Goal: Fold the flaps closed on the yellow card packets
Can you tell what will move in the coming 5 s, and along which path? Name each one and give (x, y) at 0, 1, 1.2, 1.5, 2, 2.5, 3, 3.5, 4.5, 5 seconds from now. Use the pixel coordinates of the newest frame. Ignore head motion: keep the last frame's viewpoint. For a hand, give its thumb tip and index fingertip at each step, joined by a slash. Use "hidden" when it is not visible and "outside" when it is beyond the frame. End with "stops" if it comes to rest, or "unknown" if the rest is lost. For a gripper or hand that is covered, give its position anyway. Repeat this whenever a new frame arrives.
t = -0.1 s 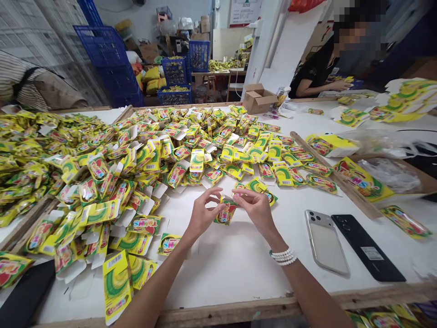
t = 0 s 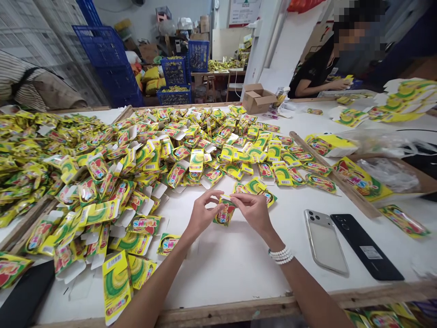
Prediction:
yellow card packet: (257, 187) (257, 187) (257, 187) (257, 187) (257, 187) (257, 187) (257, 187) (257, 187) (227, 215) (226, 214)
left hand: (227, 204)/(224, 196) (221, 200)/(222, 200) (221, 201)/(221, 202) (220, 203)/(219, 203) (222, 203)/(222, 203) (218, 201)/(223, 202) (217, 201)/(222, 200) (206, 193)/(212, 187) (230, 205)/(227, 201) (230, 206)/(226, 200)
right hand: (231, 198)/(229, 197) (230, 202)/(225, 201) (229, 202)/(224, 201) (228, 203)/(223, 201) (230, 203)/(223, 201) (227, 203)/(222, 196) (234, 203)/(231, 199) (263, 192)/(261, 179) (230, 197)/(236, 189) (231, 197)/(234, 194)

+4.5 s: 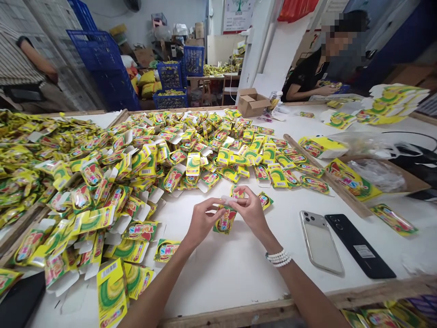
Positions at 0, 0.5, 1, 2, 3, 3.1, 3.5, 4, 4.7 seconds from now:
left hand: (227, 209)/(224, 205) (227, 209)/(223, 203) (229, 214)/(227, 208) (221, 203)/(220, 203) (222, 218)/(223, 217) stops
right hand: (227, 200)/(233, 193) (228, 200)/(232, 197) (229, 201)/(234, 196) (224, 203)/(223, 201) (228, 216)/(225, 211) (228, 215)/(224, 210) (229, 216)/(223, 212) (230, 212)/(225, 209) (231, 218)/(224, 212)

